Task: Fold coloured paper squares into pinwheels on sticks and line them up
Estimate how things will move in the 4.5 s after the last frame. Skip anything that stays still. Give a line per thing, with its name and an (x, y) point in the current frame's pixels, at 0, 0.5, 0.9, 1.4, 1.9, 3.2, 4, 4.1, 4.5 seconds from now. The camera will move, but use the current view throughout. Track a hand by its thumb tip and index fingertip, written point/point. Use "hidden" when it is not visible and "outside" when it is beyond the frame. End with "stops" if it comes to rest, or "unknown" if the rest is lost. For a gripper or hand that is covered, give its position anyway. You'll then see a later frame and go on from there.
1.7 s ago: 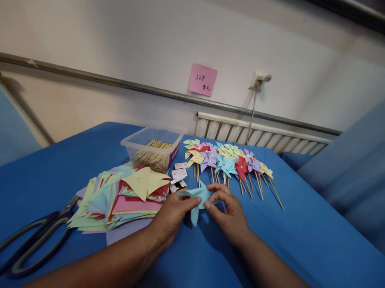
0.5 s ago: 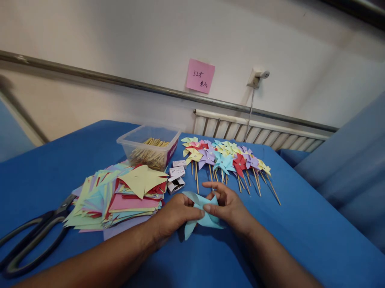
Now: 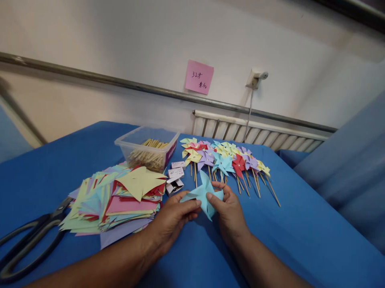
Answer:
left hand: (202, 202)/(202, 199) (202, 200)/(202, 197) (194, 192)/(196, 187) (194, 192)/(194, 190) (199, 197)/(197, 198) (201, 198)/(198, 199) (202, 199)/(199, 201) (203, 201)/(199, 202) (204, 202)/(197, 207)
right hand: (207, 194)/(212, 185) (204, 196)/(209, 187) (210, 196)/(212, 178) (199, 214)/(195, 208) (202, 201)/(204, 206) (203, 201)/(209, 206) stops

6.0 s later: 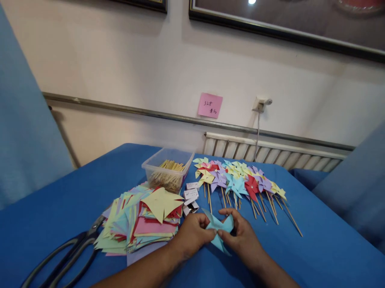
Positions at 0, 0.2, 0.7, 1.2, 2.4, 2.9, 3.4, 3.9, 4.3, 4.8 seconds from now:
light blue paper pinwheel: (218, 229) (221, 236) (229, 277) (229, 278) (227, 250) (220, 222) (215, 213) (212, 212) stops
left hand: (217, 231)/(211, 232) (218, 241)/(213, 241) outside outside (224, 255)/(230, 245) (220, 222)/(217, 224) (214, 213)/(210, 216) (212, 212)/(207, 216) stops
right hand: (218, 230)/(220, 214) (225, 221)/(221, 212) (197, 212)/(192, 213) (194, 206)/(192, 208) (215, 229)/(217, 230) (209, 226)/(206, 230) unknown

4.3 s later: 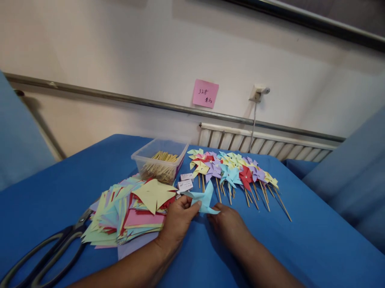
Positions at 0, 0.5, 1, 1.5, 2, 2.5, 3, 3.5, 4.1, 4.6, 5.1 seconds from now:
light blue paper pinwheel: (203, 201) (204, 201) (205, 202) (206, 204) (208, 203) (208, 204) (208, 203) (207, 204) (210, 204) (211, 204) (212, 206)
left hand: (203, 202)/(198, 206) (203, 202)/(199, 206) (205, 204)/(199, 209) (208, 208)/(204, 209) (209, 208)/(206, 209) (209, 209)/(206, 211) (209, 210)/(206, 212) (209, 211)/(205, 213) (209, 210)/(206, 210) stops
right hand: (213, 216)/(209, 221) (215, 216)/(212, 220) (216, 210)/(212, 211) (215, 210)/(211, 211) (214, 211)/(212, 214) (215, 211)/(212, 216) (214, 212)/(212, 217) (215, 213)/(212, 217) (213, 212)/(213, 216) (211, 209)/(219, 188) (211, 211)/(212, 206)

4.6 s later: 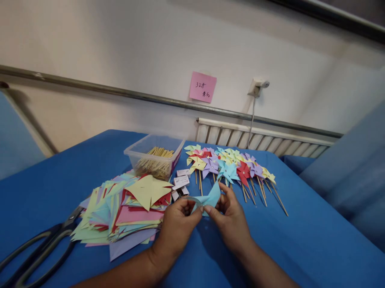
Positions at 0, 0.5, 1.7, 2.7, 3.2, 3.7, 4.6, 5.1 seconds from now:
light blue paper pinwheel: (206, 201) (208, 202) (206, 205) hidden hidden (210, 211) (206, 202) (204, 198)
right hand: (206, 206)/(215, 185) (206, 207)/(207, 202) (204, 207)/(202, 205) unknown

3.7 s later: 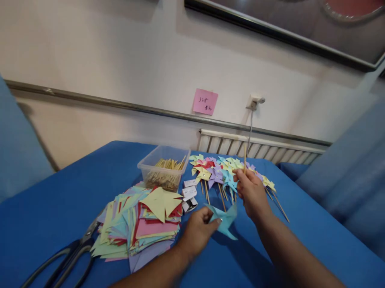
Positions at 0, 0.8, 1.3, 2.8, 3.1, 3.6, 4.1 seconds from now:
light blue paper pinwheel: (223, 220) (219, 211) (218, 207) (209, 210) stops
wooden stick: hidden hidden (219, 220) (226, 224) (224, 225) (226, 235) (229, 242)
left hand: (223, 221)/(221, 222) (221, 212)/(217, 209) (215, 209)/(213, 213) (212, 207)/(212, 209) (212, 209)/(214, 212) (214, 211)/(214, 214) (214, 212)/(215, 217)

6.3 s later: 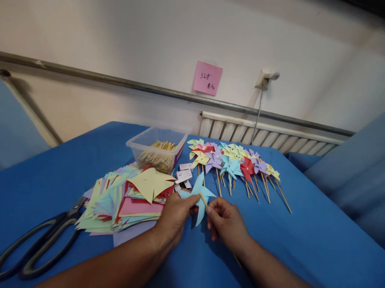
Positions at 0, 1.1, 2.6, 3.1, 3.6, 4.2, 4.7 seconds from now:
light blue paper pinwheel: (199, 195) (200, 192) (208, 187) (204, 190) (202, 189) (202, 189) (197, 186)
wooden stick: (220, 230) (220, 228) (221, 229) (218, 231) (211, 228) (208, 227) (206, 225)
small metal thumbtack: hidden hidden (206, 185) (200, 189) (200, 188) (200, 187) (196, 184)
left hand: (204, 195)/(200, 200) (203, 195)/(199, 197) (202, 189)/(195, 182) unknown
right hand: (204, 206)/(209, 214) (204, 205)/(209, 212) (209, 201)/(211, 208) (206, 204)/(205, 211) (203, 204)/(200, 210) (200, 205)/(197, 209) (196, 213)/(202, 212)

